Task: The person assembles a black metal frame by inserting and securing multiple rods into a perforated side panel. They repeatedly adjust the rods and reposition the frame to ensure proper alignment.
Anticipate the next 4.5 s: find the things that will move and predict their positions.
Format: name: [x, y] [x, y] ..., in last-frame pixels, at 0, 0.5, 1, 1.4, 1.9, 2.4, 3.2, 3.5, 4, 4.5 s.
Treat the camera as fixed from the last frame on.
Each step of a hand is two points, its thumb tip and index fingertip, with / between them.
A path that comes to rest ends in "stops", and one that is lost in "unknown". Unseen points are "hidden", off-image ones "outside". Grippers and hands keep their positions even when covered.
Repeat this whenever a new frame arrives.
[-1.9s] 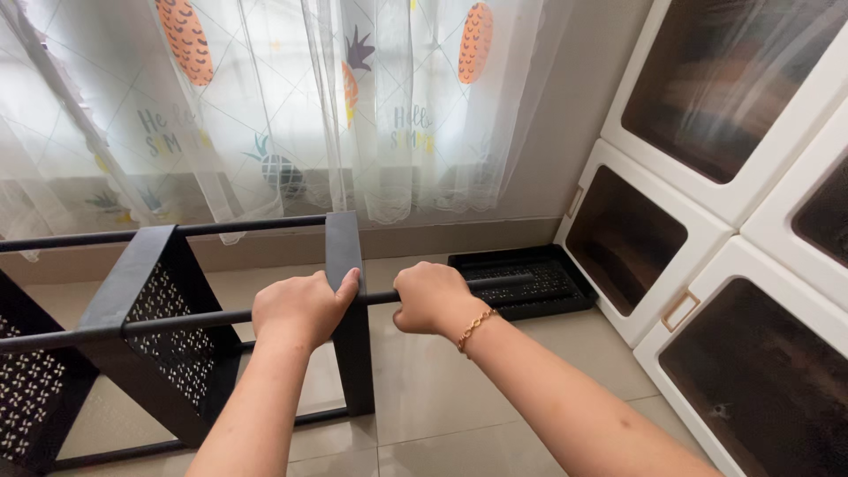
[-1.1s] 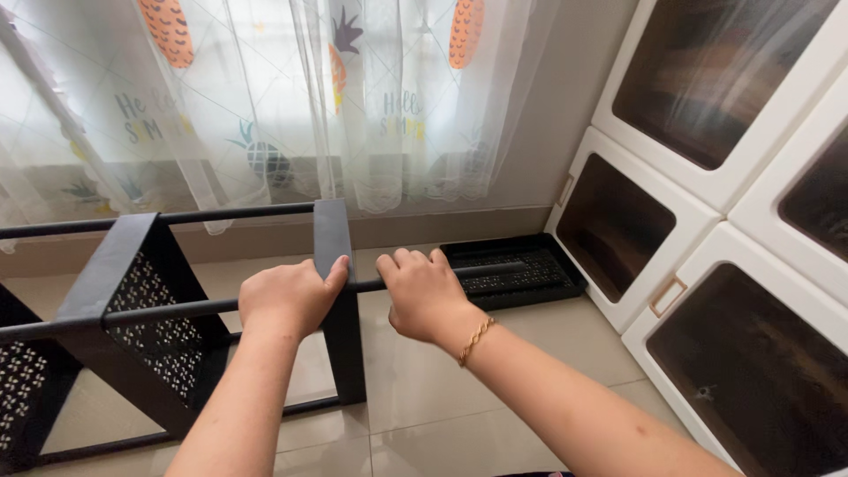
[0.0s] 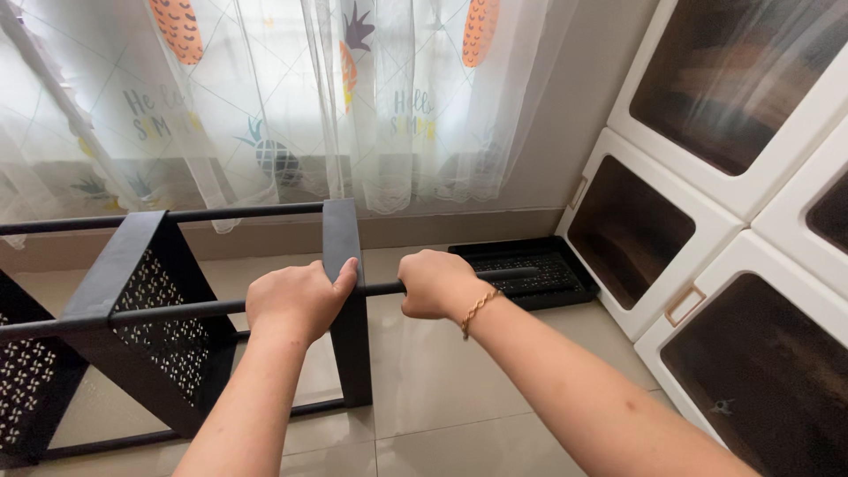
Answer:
right hand: [417, 301]/[418, 299] [410, 296]/[400, 287] [409, 302]/[392, 273] [413, 303]/[414, 304] [398, 300]/[404, 295] [390, 294]/[404, 278] [408, 293]/[417, 287] [411, 312]/[405, 277] [408, 297]/[414, 292] [402, 292]/[411, 282]

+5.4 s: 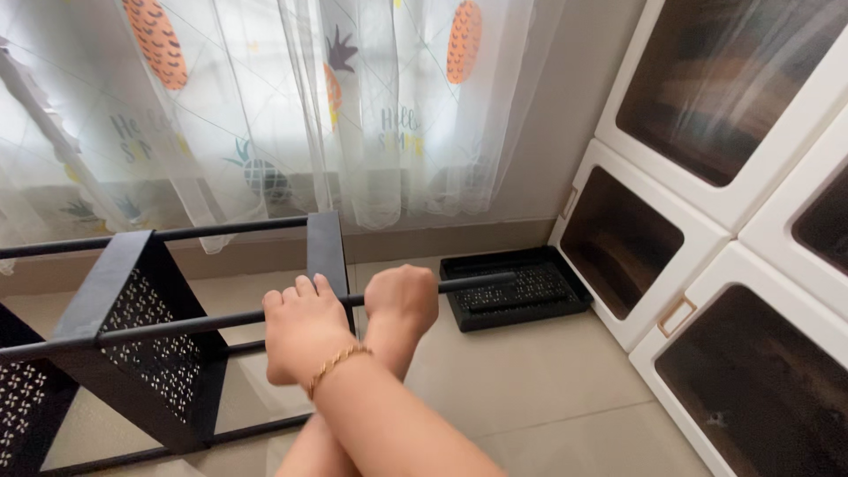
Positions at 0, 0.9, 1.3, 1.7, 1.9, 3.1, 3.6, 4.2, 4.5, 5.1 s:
black shelf rack frame: [142, 342] [152, 344] [151, 342] [154, 345] [156, 343] [151, 347] [152, 334] [169, 339] [172, 338] [159, 339]
short black rod: [432, 289] [431, 285] [429, 284] [430, 283] [427, 285] [434, 287] [431, 271] [422, 281] stops
left hand: [416, 295]/[418, 302] [433, 315]/[419, 269] [414, 295]/[413, 293] [411, 300]/[408, 278] [405, 298]/[397, 297] [407, 295]/[412, 297] [412, 290]/[411, 275] [422, 304]/[403, 287] [408, 311]/[408, 282] [414, 320]/[412, 273]
right hand: [285, 353]/[280, 305] [281, 387]/[279, 300] [275, 390]/[276, 305] [278, 386]/[276, 302] [274, 390]/[276, 305] [265, 396]/[277, 301] [370, 358]/[386, 345] [308, 351]/[322, 337] [311, 352]/[336, 330] [311, 355]/[347, 325]

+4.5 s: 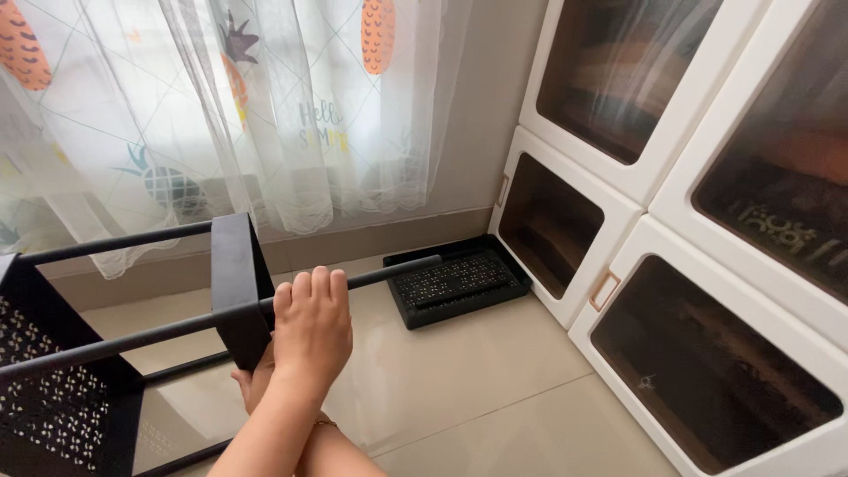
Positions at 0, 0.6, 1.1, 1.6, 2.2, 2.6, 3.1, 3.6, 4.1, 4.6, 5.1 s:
black shelf rack frame: [46, 378] [27, 381] [33, 376] [14, 389] outside outside [7, 392] outside [1, 384] [12, 389] outside
short black rod: [352, 282] [348, 281] [350, 276] [337, 289] [350, 282] [342, 281] [344, 271] [344, 276] [347, 268] [352, 270] [488, 231]
black perforated shelf tray: [246, 318] [239, 317] [248, 312] [226, 304] [244, 322] [244, 323] [246, 320] [235, 311] [244, 312] [243, 316] [237, 326]
left hand: [336, 316]/[333, 284] [343, 325]/[336, 275] [346, 305]/[331, 266] [344, 307]/[311, 304] [366, 292]/[348, 293] [353, 304]/[334, 276] [362, 282]/[341, 258] [332, 293]/[337, 284] [333, 299]/[335, 261] [329, 295]/[337, 268] [456, 260]/[445, 249]
right hand: [232, 371]/[262, 343] [233, 373]/[274, 336] [235, 375]/[232, 366] [219, 384]/[250, 352] [230, 375]/[270, 336] [231, 375]/[274, 328] [233, 370]/[277, 335] [221, 368]/[265, 330] [232, 368]/[269, 331] [238, 362]/[270, 324] [269, 344]/[284, 315]

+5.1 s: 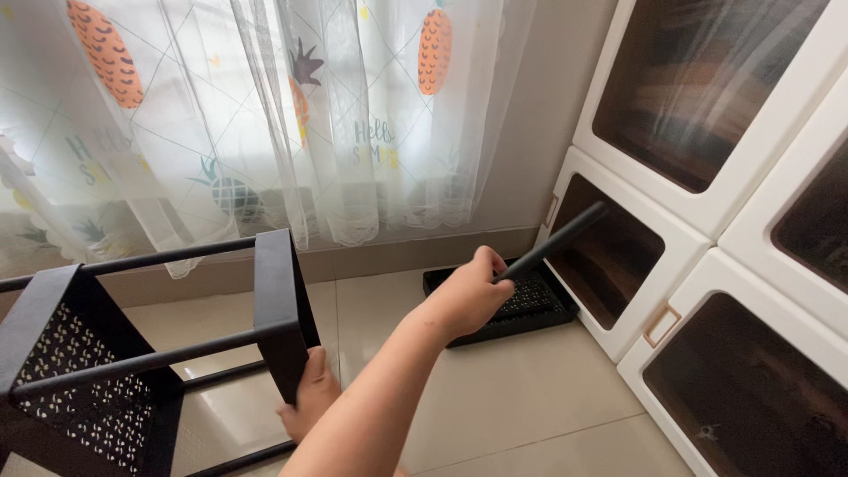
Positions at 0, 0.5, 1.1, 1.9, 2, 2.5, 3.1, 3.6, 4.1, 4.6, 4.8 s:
black shelf rack frame: [80, 387] [209, 330] [209, 330] [209, 330] [209, 330] [180, 375] [198, 369] [198, 366] [197, 365] [205, 373] [199, 365]
short black rod: [537, 254] [472, 274] [493, 305] [490, 315] stops
black perforated shelf tray: [286, 334] [376, 308] [376, 308] [376, 308] [376, 308] [385, 333] stops
left hand: [500, 281]/[488, 268] [434, 302]/[442, 290] [455, 312]/[432, 300] [355, 202]/[355, 195] [301, 239]/[290, 243] [325, 327]/[305, 322] [383, 321]/[372, 306] [383, 317]/[364, 313] [391, 330]/[368, 315] [214, 318]/[107, 280] [189, 338]/[151, 333]
right hand: [313, 353]/[327, 325] [503, 261]/[500, 253] [533, 309]/[545, 290] [419, 270]/[414, 265] [382, 290]/[392, 265] [388, 329]/[406, 274] [368, 331]/[407, 287] [374, 337]/[407, 284] [374, 339]/[405, 284] [379, 345]/[406, 284] [382, 340]/[399, 277]

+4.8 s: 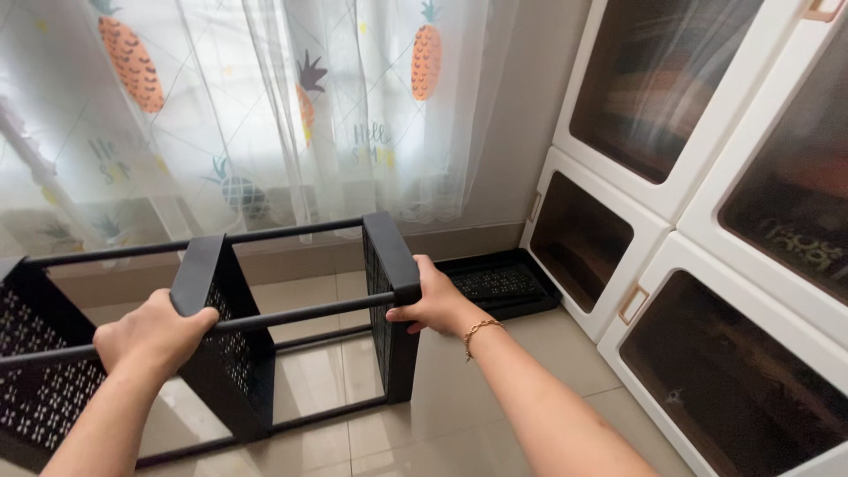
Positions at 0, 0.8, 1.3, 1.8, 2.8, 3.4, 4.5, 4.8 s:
black shelf rack frame: [223, 338] [259, 340] [264, 339] [267, 343] [263, 344] [250, 339] [238, 354] [237, 350]
black perforated shelf tray: [394, 307] [393, 303] [389, 309] [392, 309] [391, 310] [386, 313] [411, 311] [409, 317]
left hand: [211, 317]/[175, 314] [270, 395]/[235, 415] [383, 357]/[373, 339] [403, 358]/[385, 356] [400, 365]/[384, 364] [374, 354]/[358, 343] [272, 414]/[213, 377] [266, 402]/[234, 418]
right hand: [388, 316]/[403, 262] [395, 347]/[412, 324] [398, 366]/[420, 329] [396, 370]/[421, 332] [390, 367]/[419, 338] [399, 373]/[406, 335] [404, 336]/[427, 301] [402, 328]/[419, 304]

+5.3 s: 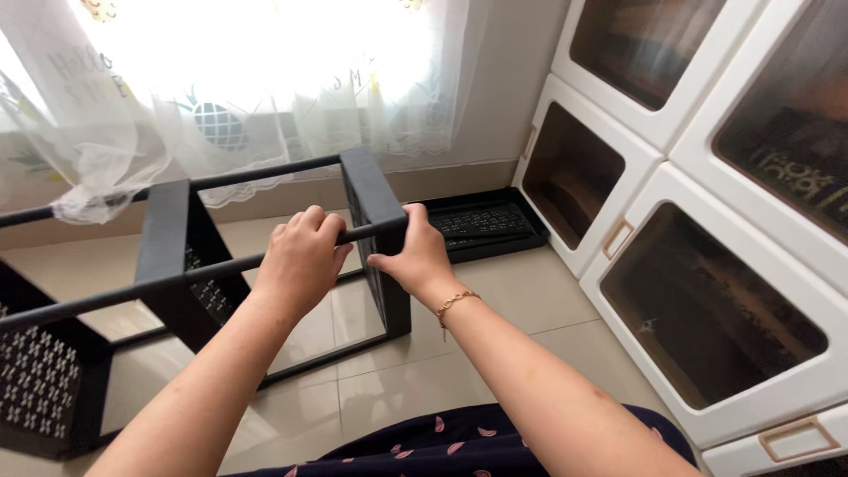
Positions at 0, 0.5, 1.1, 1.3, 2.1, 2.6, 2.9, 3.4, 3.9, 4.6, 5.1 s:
black shelf rack frame: [192, 278] [191, 276] [191, 282] [190, 280] [225, 261] [225, 279] [229, 285] [235, 287] [218, 283] [214, 291] [192, 286]
black perforated shelf tray: [379, 244] [378, 245] [378, 249] [376, 248] [371, 254] [375, 259] [374, 259] [379, 255] [386, 254] [407, 254] [427, 229]
left hand: [352, 247]/[341, 231] [379, 243]/[354, 242] [214, 214]/[134, 191] [174, 249]/[144, 241] [253, 316]/[236, 317] [367, 309]/[356, 299] [375, 308]/[358, 304] [386, 304]/[367, 302] [376, 314]/[357, 310] [187, 314]/[202, 286] [296, 197]/[283, 215]
right hand: [369, 261]/[401, 217] [365, 255]/[403, 206] [386, 203]/[387, 206] [367, 211]/[378, 192] [358, 305]/[387, 265] [358, 315]/[394, 282] [366, 318]/[401, 276] [381, 312]/[405, 269] [404, 303]/[423, 265] [423, 283]/[436, 275] [504, 270]/[501, 247]

